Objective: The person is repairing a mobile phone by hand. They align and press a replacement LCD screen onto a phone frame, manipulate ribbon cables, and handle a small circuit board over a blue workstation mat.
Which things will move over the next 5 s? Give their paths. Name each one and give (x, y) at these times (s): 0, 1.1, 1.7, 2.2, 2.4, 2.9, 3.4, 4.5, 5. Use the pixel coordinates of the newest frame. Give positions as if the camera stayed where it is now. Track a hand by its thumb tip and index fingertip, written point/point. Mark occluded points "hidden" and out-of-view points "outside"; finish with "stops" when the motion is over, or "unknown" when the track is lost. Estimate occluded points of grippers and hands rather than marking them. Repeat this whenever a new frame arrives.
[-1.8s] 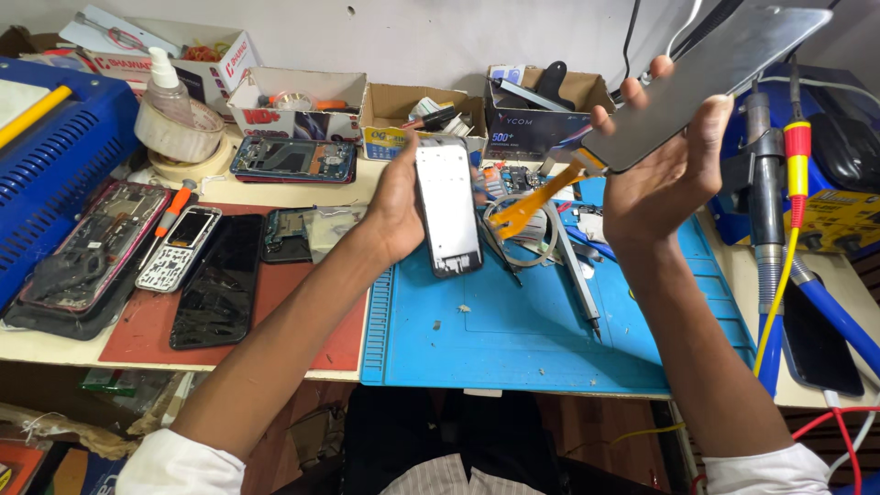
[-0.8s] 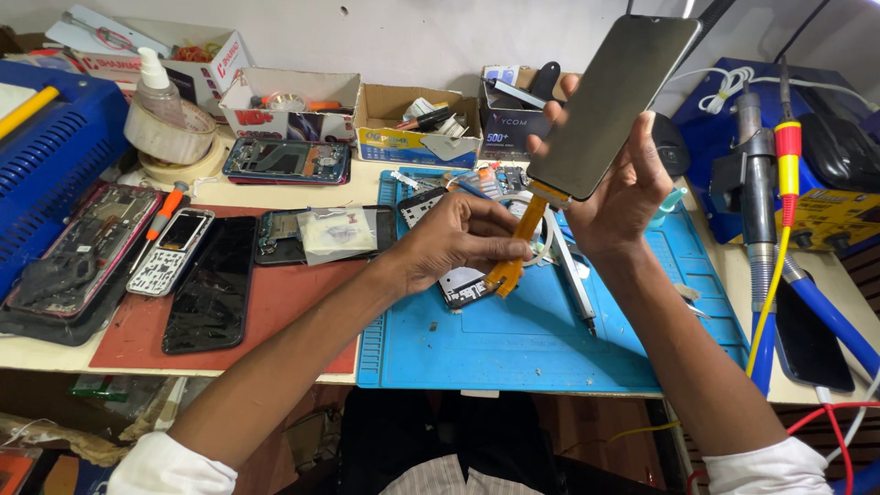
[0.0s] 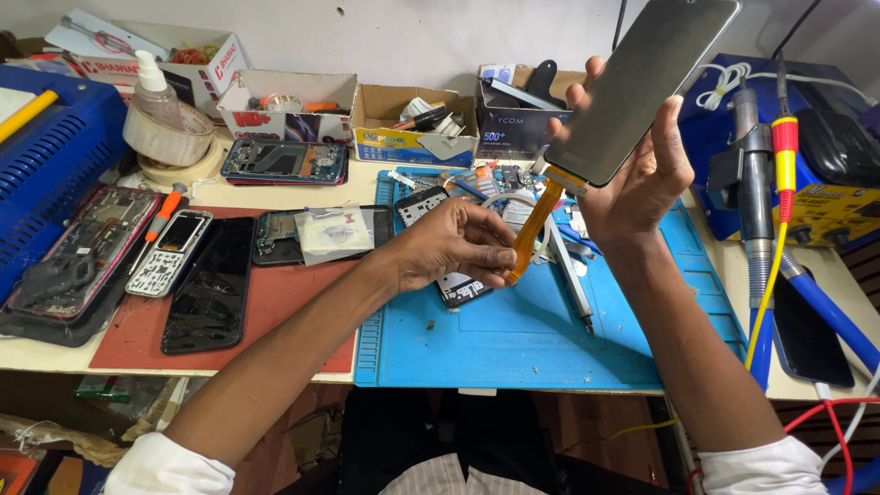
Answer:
black LCD screen with orange ribbon cable: (641, 85) (666, 78) (657, 81) (666, 78) (669, 78) (679, 77) (700, 77) stops
black phone frame with silver plate: (452, 281) (447, 249) (457, 240) (467, 227) (469, 225) (451, 201) (440, 163) (435, 157) (443, 163)
left hand: (511, 255)/(519, 245) (453, 192)/(421, 174) (452, 234)/(437, 155) (428, 139)/(469, 156) (422, 139)/(476, 156) (383, 126)/(451, 136) (360, 122)/(412, 102) (368, 131)/(401, 88) (388, 135)/(412, 97)
right hand: (683, 101)/(621, 72) (719, 91)/(652, 63) (703, 95)/(641, 67) (716, 91)/(655, 61) (720, 90)/(657, 58) (708, 96)/(667, 61) (704, 100)/(714, 61) (691, 99)/(730, 64) (688, 101)/(720, 64)

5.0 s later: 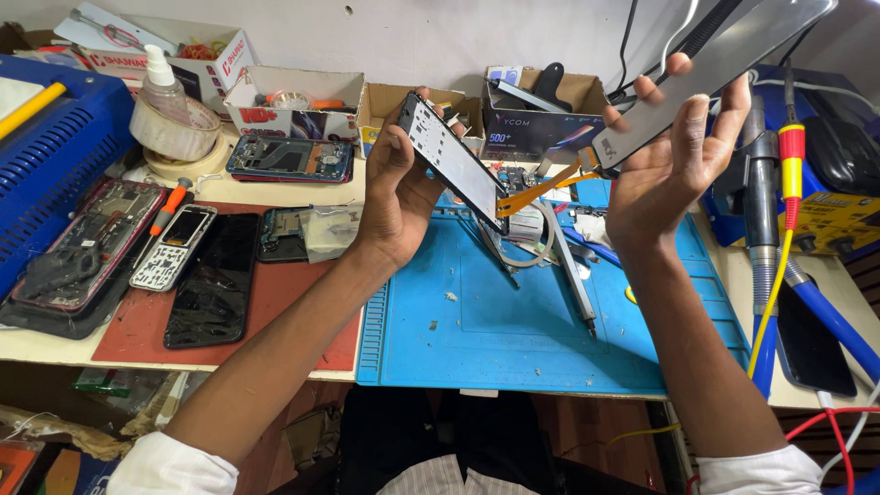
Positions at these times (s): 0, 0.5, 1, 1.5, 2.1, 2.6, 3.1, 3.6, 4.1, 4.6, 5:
black LCD screen with orange ribbon cable: (712, 77) (694, 86) (711, 90) (663, 99) (569, 125) (554, 125) (499, 150) (483, 159) (481, 165) (464, 165) (453, 155)
black phone frame with silver plate: (452, 162) (451, 162) (462, 164) (463, 168) (454, 186) (472, 194) (480, 208) (487, 216) (490, 218) (472, 199) (466, 187)
left hand: (399, 134)/(423, 96) (389, 126)/(420, 101) (397, 127)/(433, 116) (383, 123)/(424, 114) (368, 133)/(431, 136) (446, 143)/(462, 136) (473, 165)/(458, 109) (481, 176)/(479, 129) (482, 179)/(483, 131) (450, 150)/(455, 115) (432, 136)/(441, 128)
right hand: (701, 104)/(734, 67) (678, 120)/(712, 76) (697, 124)/(740, 89) (644, 125)/(694, 91) (551, 148)/(611, 94) (534, 156)/(579, 97) (503, 182)/(508, 128) (488, 199)/(500, 135) (487, 201)/(503, 125) (508, 175)/(505, 145) (523, 222)/(506, 217)

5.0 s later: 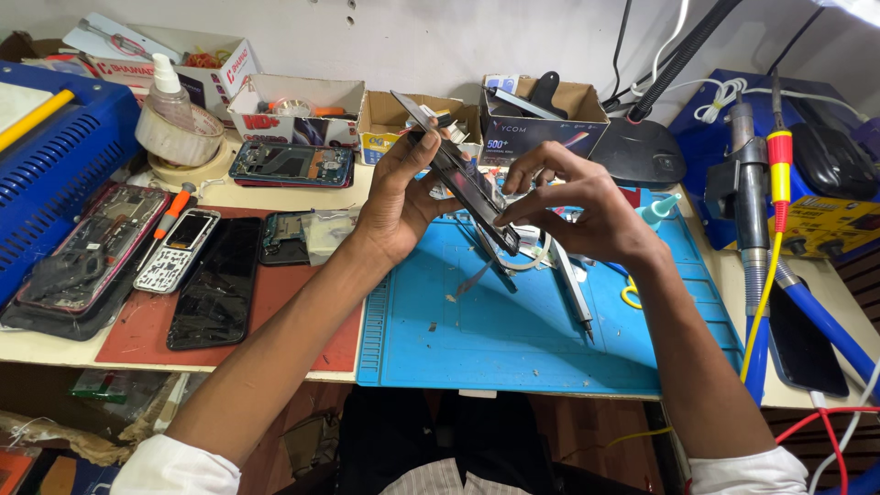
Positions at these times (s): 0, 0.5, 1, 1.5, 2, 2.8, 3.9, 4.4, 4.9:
black LCD screen with orange ribbon cable: (451, 158) (450, 164) (453, 167) (455, 169) (455, 170) (497, 141) (498, 133) (485, 142) (480, 155)
left hand: (430, 139)/(439, 132) (433, 140)/(436, 133) (434, 142)/(439, 134) (442, 148)/(440, 132) (440, 143)/(440, 124) (454, 156)/(438, 105) (455, 160)/(441, 103) (470, 174)/(453, 107) (464, 166)/(446, 105)
right hand: (519, 224)/(502, 219) (514, 224)/(498, 219) (525, 226)/(494, 226) (511, 238)/(508, 226) (520, 196)/(512, 166) (509, 205)/(518, 138) (503, 210)/(518, 136) (495, 216)/(513, 135) (495, 225)/(514, 136)

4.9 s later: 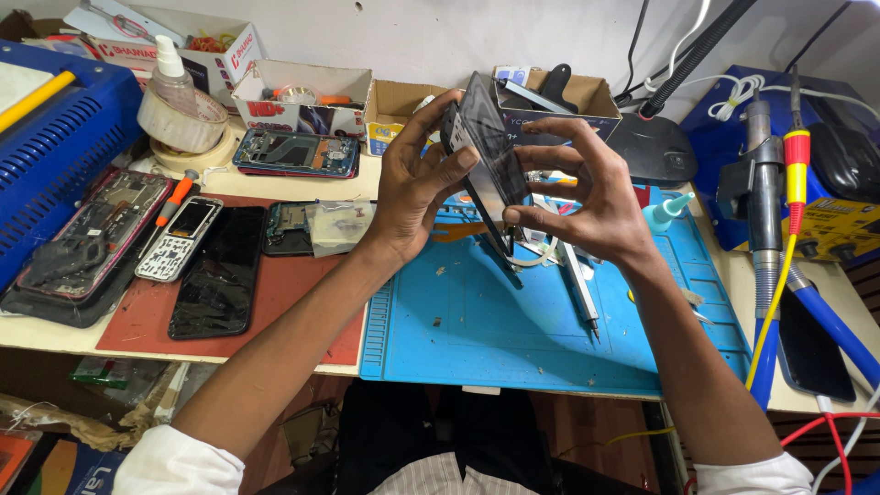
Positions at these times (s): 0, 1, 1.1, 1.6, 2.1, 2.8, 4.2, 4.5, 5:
black LCD screen with orange ribbon cable: (492, 148) (484, 153) (488, 151) (482, 159) (476, 163) (472, 167) (473, 186) (497, 222) (497, 220)
black phone frame with silver plate: (476, 186) (472, 177) (473, 177) (473, 183) (470, 184) (467, 183) (470, 189) (496, 224) (497, 220)
left hand: (476, 160)/(459, 96) (460, 147)/(450, 93) (461, 147)/(451, 94) (464, 148)/(455, 98) (458, 143)/(451, 99) (452, 140)/(451, 99) (449, 139)/(470, 102) (498, 183)/(512, 141) (496, 183)/(499, 163)
right hand: (506, 221)/(528, 129) (505, 222)/(532, 133) (505, 217)/(533, 133) (499, 217)/(526, 146) (492, 221)/(519, 155) (489, 223)/(516, 163) (490, 201)/(501, 155) (512, 179)/(520, 160) (520, 182)/(527, 168)

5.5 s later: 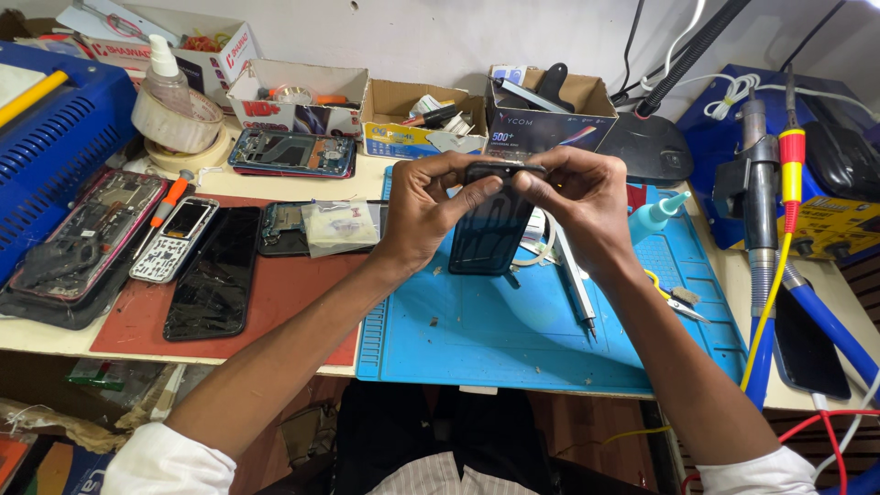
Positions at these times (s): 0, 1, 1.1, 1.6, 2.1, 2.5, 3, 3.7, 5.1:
black LCD screen with orange ribbon cable: (494, 219) (504, 212) (500, 207) (510, 195) (502, 182) (498, 178) (503, 192) (510, 181) (511, 163)
black phone frame with silver plate: (494, 219) (504, 212) (500, 207) (510, 195) (502, 182) (498, 178) (503, 192) (510, 181) (511, 163)
left hand: (495, 189)/(499, 166) (501, 199)/(499, 192) (496, 194)/(495, 186) (496, 216)/(492, 194) (488, 206)/(485, 182) (487, 200)/(479, 177) (489, 249)/(486, 222) (489, 233)/(495, 187) (502, 232)/(495, 183)
right hand: (518, 182)/(522, 174) (528, 170)/(526, 152) (523, 176)/(521, 158) (529, 174)/(526, 164) (509, 184)/(515, 157) (510, 193)/(514, 167) (513, 205)/(517, 186) (520, 207)/(523, 188) (513, 229)/(515, 204)

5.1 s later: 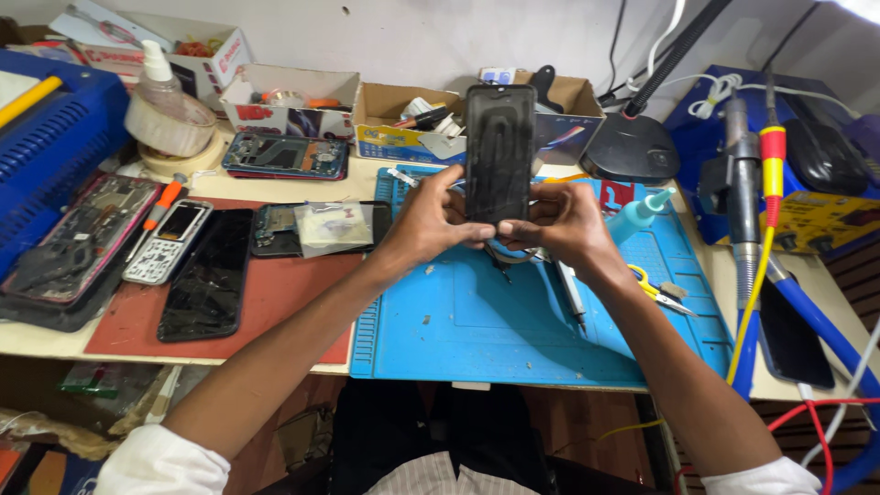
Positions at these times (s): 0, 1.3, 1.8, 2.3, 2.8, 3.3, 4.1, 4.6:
black LCD screen with orange ribbon cable: (499, 162) (492, 160) (496, 158) (504, 165) (489, 176) (488, 179) (484, 189) (485, 203)
black phone frame with silver plate: (499, 162) (492, 160) (496, 158) (504, 165) (489, 176) (488, 179) (484, 189) (485, 203)
left hand: (492, 230)/(484, 182) (486, 232)/(487, 206) (482, 213)/(479, 198) (485, 219)/(480, 201) (476, 205)/(470, 189) (477, 207)/(471, 190) (473, 201)/(475, 185) (473, 200)/(475, 195)
right hand: (503, 228)/(504, 202) (507, 226)/(505, 195) (508, 219)/(510, 207) (511, 214)/(511, 200) (496, 220)/(499, 203) (498, 211)/(500, 203) (500, 207)/(501, 195) (500, 215)/(507, 211)

